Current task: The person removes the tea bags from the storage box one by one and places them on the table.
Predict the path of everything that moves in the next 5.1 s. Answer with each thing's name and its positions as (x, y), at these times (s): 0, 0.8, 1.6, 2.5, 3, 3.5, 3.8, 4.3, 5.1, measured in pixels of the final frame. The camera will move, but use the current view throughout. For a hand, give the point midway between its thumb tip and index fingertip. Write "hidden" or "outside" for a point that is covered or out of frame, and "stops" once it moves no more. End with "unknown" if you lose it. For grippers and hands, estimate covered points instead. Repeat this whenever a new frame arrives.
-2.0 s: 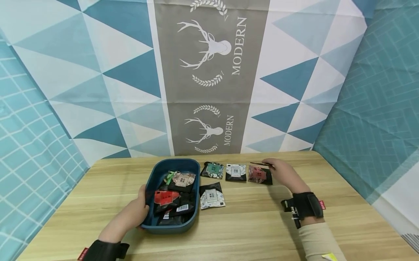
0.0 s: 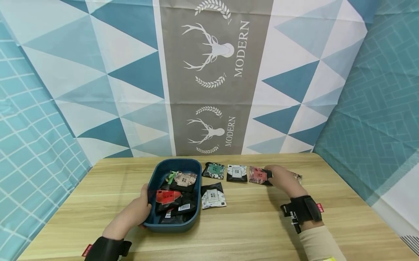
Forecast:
floral tea bag with yellow label: (181, 208) (181, 208) (181, 208) (177, 210) (175, 208) (172, 203) (173, 202) (178, 198) (202, 181)
right hand: (264, 176) (190, 195) (171, 214) (172, 211) (171, 207) (171, 203) (175, 200) (180, 196) (205, 183)

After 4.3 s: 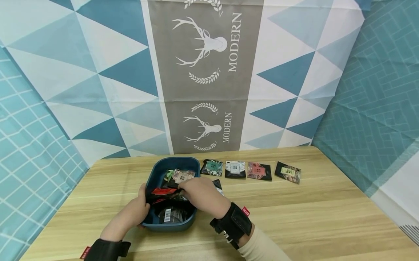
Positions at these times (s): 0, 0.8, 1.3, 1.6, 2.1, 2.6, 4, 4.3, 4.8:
floral tea bag with yellow label: (174, 197) (197, 180) (221, 178) (241, 175) (289, 173) (320, 174) (318, 184) stops
right hand: (176, 195) (201, 182) (226, 180) (244, 174) (294, 170) (329, 169) (326, 177) (309, 171) (262, 168)

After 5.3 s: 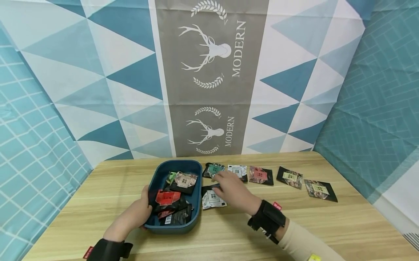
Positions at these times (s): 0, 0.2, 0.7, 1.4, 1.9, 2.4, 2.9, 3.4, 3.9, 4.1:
bright red and black tea bag: (166, 199) (166, 199) (165, 198) (164, 196) (163, 195) (164, 196) (162, 199) (163, 198) (170, 189) (183, 180)
right hand: (208, 188) (188, 194) (171, 208) (168, 203) (168, 200) (169, 200) (167, 205) (165, 198) (173, 191) (185, 182)

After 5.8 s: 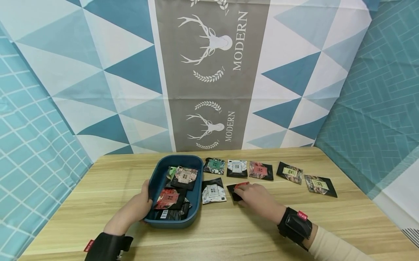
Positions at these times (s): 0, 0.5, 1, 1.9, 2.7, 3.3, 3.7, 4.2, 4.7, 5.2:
red patterned tea bag: (170, 199) (170, 199) (170, 199) (167, 197) (164, 197) (165, 195) (166, 195) (170, 193) (188, 190) (221, 188)
right hand: (234, 201) (226, 199) (186, 193) (170, 205) (168, 199) (168, 196) (170, 195) (173, 192) (193, 191) (225, 189)

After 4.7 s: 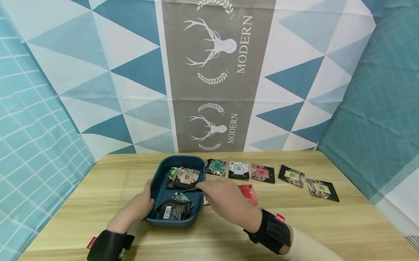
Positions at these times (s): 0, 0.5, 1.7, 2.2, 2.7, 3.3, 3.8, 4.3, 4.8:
red patterned tea bag: (191, 190) (224, 188) (268, 193) (269, 194) (274, 195) stops
right hand: (195, 191) (227, 190) (266, 197) (265, 203) (251, 198) (211, 192) (179, 203) (170, 210) (171, 212)

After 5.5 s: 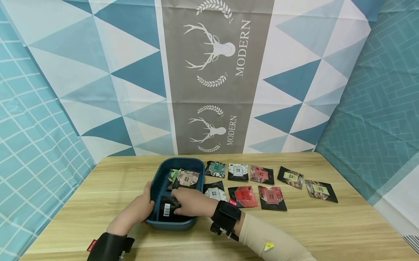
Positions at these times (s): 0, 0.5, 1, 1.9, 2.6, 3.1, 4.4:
black tea bag with barcode: (172, 210) (180, 190) (211, 178) (298, 193) (305, 204) (305, 205) (309, 201)
right hand: (167, 208) (176, 187) (209, 175) (294, 187) (301, 196) (301, 199) (250, 196)

